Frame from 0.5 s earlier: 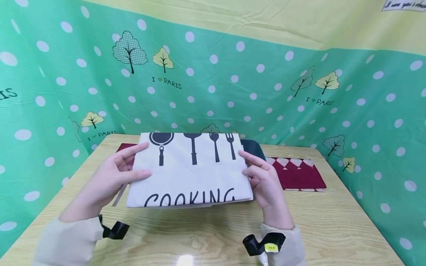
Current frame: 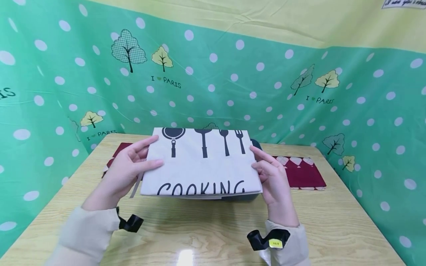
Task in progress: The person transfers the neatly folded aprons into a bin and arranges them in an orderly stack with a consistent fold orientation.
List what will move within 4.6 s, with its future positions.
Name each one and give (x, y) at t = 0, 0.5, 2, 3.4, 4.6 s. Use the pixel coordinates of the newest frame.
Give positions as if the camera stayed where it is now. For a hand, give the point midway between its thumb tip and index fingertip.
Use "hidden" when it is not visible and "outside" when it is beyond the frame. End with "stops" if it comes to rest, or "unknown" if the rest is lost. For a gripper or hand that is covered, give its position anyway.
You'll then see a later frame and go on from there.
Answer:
folded white apron with utensil print: (202, 160) (206, 155) (217, 147) (220, 152) (217, 172)
left hand: (156, 149) (162, 141) (175, 133) (182, 136) (181, 141)
right hand: (249, 155) (253, 152) (259, 142) (260, 146) (261, 153)

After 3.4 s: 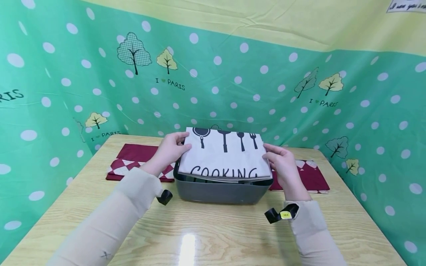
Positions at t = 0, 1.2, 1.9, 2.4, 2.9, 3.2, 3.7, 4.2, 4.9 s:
folded white apron with utensil print: (224, 154) (221, 174) stops
left hand: (186, 138) (185, 143) (192, 141) (202, 147) (209, 159) (214, 166) (227, 185) (235, 196) (248, 209)
right hand: (264, 148) (265, 155) (268, 151) (277, 151) (283, 159) (288, 163) (294, 168) (302, 172) (313, 175)

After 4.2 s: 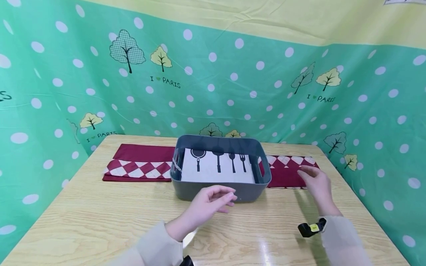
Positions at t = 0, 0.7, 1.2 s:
left hand: (232, 195) (245, 208) (249, 212)
right hand: (300, 169) (311, 171) (319, 176)

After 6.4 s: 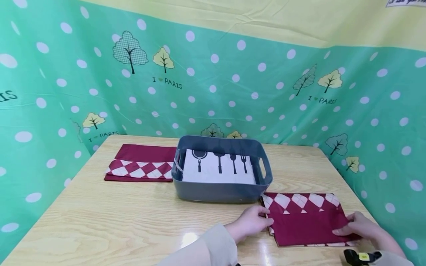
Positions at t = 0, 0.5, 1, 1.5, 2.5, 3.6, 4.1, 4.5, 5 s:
folded maroon apron with diamond pattern: (309, 219) (309, 219) (308, 219) (308, 221) (312, 224) (319, 220) (316, 216) (309, 204) (298, 194)
left hand: (272, 218) (269, 215) (268, 212) (271, 217) (276, 219) (284, 216) (280, 210) (272, 196) (257, 183)

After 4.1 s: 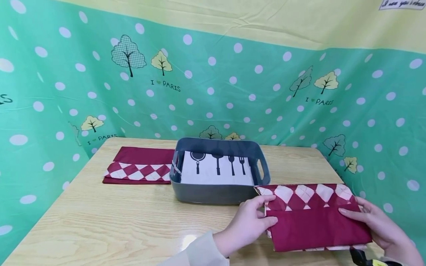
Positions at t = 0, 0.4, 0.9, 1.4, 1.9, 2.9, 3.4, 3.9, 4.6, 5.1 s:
folded maroon apron with diamond pattern: (313, 216) (305, 204) (295, 194) (290, 188) (282, 184) (264, 177) (254, 174) (246, 169) (236, 161) (228, 155)
left hand: (278, 210) (269, 197) (255, 183) (247, 178) (240, 172) (221, 163) (212, 160) (204, 156) (197, 148) (191, 143)

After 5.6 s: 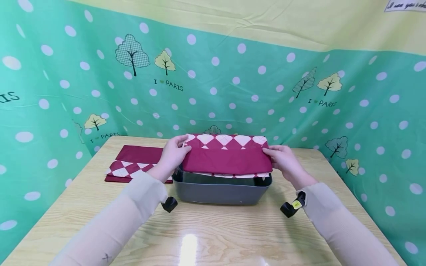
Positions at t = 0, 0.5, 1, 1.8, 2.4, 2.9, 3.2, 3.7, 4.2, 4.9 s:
folded maroon apron with diamond pattern: (226, 154) (224, 155) (217, 172) stops
left hand: (186, 140) (184, 141) (181, 144) (179, 142) (176, 146) (173, 153) (167, 155) (156, 159) (150, 165) (147, 175)
right hand: (261, 149) (260, 150) (260, 152) (259, 148) (251, 151) (237, 161) (232, 166) (216, 179) (205, 187) (191, 191)

